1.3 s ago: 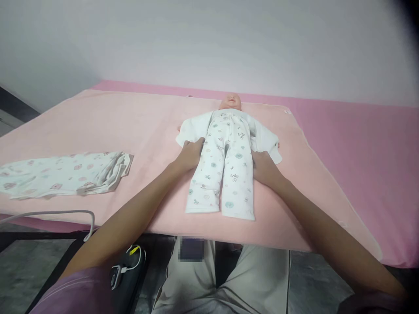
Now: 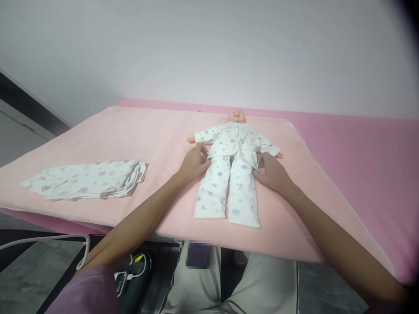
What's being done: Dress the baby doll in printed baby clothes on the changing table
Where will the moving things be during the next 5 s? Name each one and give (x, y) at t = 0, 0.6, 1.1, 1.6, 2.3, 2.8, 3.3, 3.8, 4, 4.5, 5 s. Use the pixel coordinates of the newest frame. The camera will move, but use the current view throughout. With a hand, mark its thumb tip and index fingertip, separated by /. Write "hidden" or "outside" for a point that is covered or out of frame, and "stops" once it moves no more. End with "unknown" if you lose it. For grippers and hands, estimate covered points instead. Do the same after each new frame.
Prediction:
left hand: (210, 161)/(207, 155) (213, 160)/(209, 157) (211, 157)/(212, 158) (237, 139)/(232, 141) (234, 141)/(228, 142) (231, 143)/(228, 143) (238, 143)/(234, 144) (238, 142)/(233, 143) (238, 140)/(233, 136) (236, 132)/(233, 135) (235, 132)/(235, 134)
right hand: (255, 171)/(260, 167) (255, 170)/(267, 171) (237, 141)/(246, 147) (242, 135)/(245, 141) (237, 140)/(240, 141) (236, 143)/(239, 142) (235, 145)/(240, 142) (243, 138)/(242, 133) (243, 132)/(239, 130) (238, 126)/(242, 127) (239, 132)/(240, 125)

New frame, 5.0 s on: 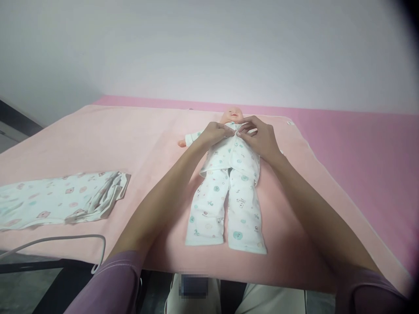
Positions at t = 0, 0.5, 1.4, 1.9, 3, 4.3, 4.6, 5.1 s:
left hand: (233, 134)/(233, 136) (238, 132)/(227, 138) (241, 130)/(226, 136) (233, 131)/(230, 128) (233, 125)/(236, 126) (236, 121)/(234, 125) (235, 120)/(233, 124) (232, 125)/(233, 126)
right hand: (237, 134)/(238, 126) (233, 136)/(238, 127) (238, 126)/(242, 135) (241, 128)/(245, 128) (235, 124)/(238, 122) (234, 126)/(238, 123) stops

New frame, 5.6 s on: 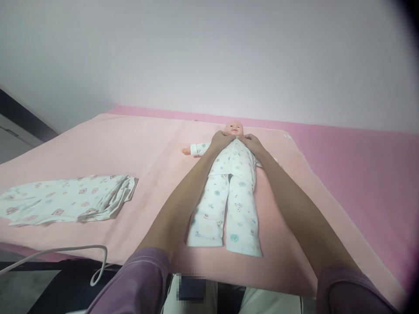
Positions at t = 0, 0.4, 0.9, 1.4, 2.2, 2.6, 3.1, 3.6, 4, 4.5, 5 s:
left hand: (236, 138)/(230, 138) (200, 144)/(197, 143) (193, 151)/(191, 147) (193, 148)/(194, 144) (196, 143)/(193, 150) (194, 144)/(191, 142) (226, 142)/(222, 143) (238, 154)/(226, 158) (235, 155)/(231, 157) (239, 155)/(233, 158) (241, 141)/(231, 146)
right hand: (236, 138)/(242, 140) (264, 154)/(268, 148) (270, 162)/(271, 158) (240, 139)/(237, 136) (242, 142)/(240, 138) (243, 142)/(242, 139) (239, 144)/(244, 149) (235, 155)/(239, 160) (235, 155)/(241, 157) (235, 151)/(241, 154) (237, 145)/(240, 145)

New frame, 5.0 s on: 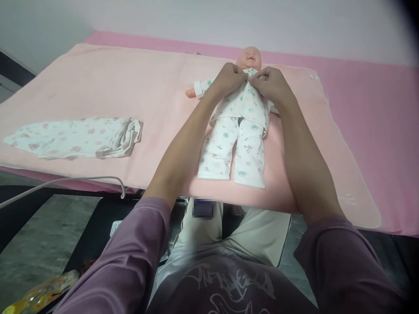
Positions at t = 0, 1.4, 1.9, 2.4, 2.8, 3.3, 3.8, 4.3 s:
left hand: (256, 74)/(242, 81) (258, 66)/(246, 85) (261, 69)/(245, 83) (256, 75)/(241, 80) (252, 75)/(242, 81) (247, 70)/(241, 72) stops

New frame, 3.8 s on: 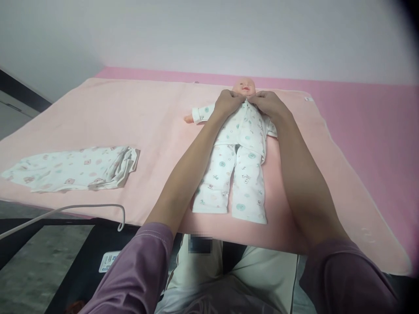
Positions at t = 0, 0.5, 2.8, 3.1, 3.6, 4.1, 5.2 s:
white printed baby shirt: (243, 125) (242, 124) (242, 126) (243, 126) (242, 125) (240, 119) (208, 126)
right hand: (247, 100)/(251, 102) (245, 98)/(250, 101) (244, 99)/(252, 103) (243, 97)/(253, 102) (247, 95)/(249, 100) (252, 141)/(256, 141) (248, 117)/(256, 111)

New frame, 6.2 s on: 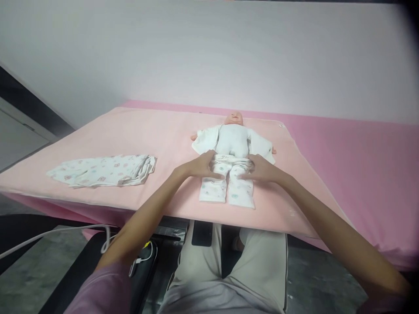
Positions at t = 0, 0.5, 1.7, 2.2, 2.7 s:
white printed baby pants: (228, 178) (229, 192) hidden hidden hidden
left hand: (224, 176)/(214, 164) (221, 203)/(217, 178) (256, 225)/(229, 196) (319, 15)/(273, 52) (267, 60)/(257, 61)
right hand: (238, 177)/(249, 168) (239, 201)/(244, 178) (296, 208)/(300, 197) unknown

